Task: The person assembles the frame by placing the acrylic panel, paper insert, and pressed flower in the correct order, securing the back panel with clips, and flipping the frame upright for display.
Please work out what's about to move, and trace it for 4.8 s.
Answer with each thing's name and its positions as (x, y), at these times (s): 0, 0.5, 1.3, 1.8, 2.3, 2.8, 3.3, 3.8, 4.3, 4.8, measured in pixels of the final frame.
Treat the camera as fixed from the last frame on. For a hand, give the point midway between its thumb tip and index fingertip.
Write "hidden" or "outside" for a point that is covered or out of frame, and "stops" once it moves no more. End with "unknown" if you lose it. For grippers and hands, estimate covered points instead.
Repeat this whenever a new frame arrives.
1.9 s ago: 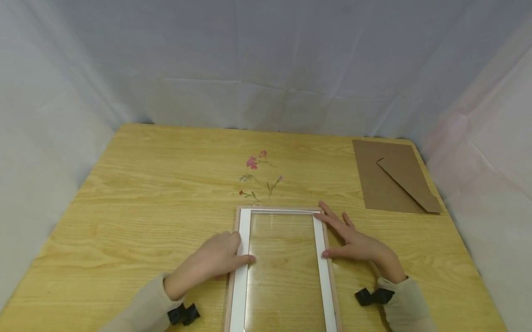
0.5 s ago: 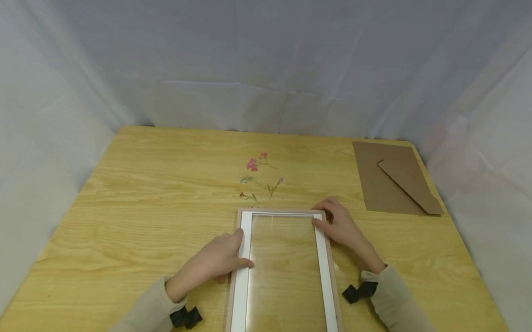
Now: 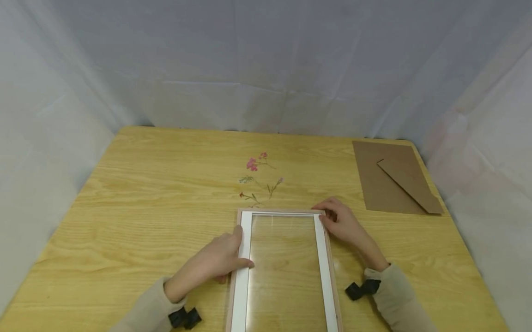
left hand: (243, 246) (246, 232) (246, 234) (245, 235) (245, 234) (244, 234) (244, 238) (244, 258) (243, 293) (252, 295)
right hand: (308, 211) (307, 211) (305, 211) (307, 212) (306, 211) (305, 211) (310, 218) (313, 238) stops

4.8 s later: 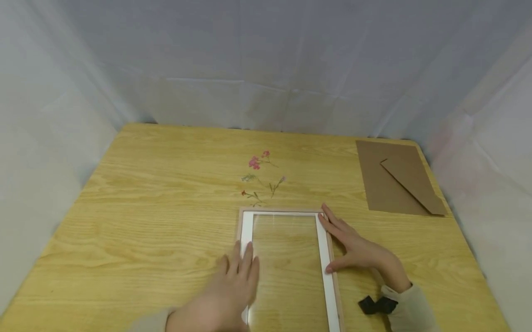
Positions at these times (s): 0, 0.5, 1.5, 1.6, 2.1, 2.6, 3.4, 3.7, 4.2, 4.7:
left hand: (253, 293) (312, 331) (313, 326) (303, 302) (244, 197) (241, 191) stops

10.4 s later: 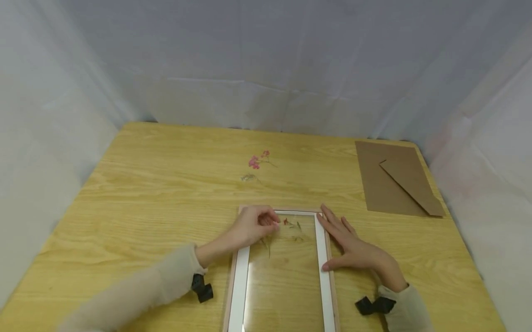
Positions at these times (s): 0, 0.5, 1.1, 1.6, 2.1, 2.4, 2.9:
left hand: (271, 223) (262, 232) (265, 252) (269, 255) (271, 251) (262, 225) unknown

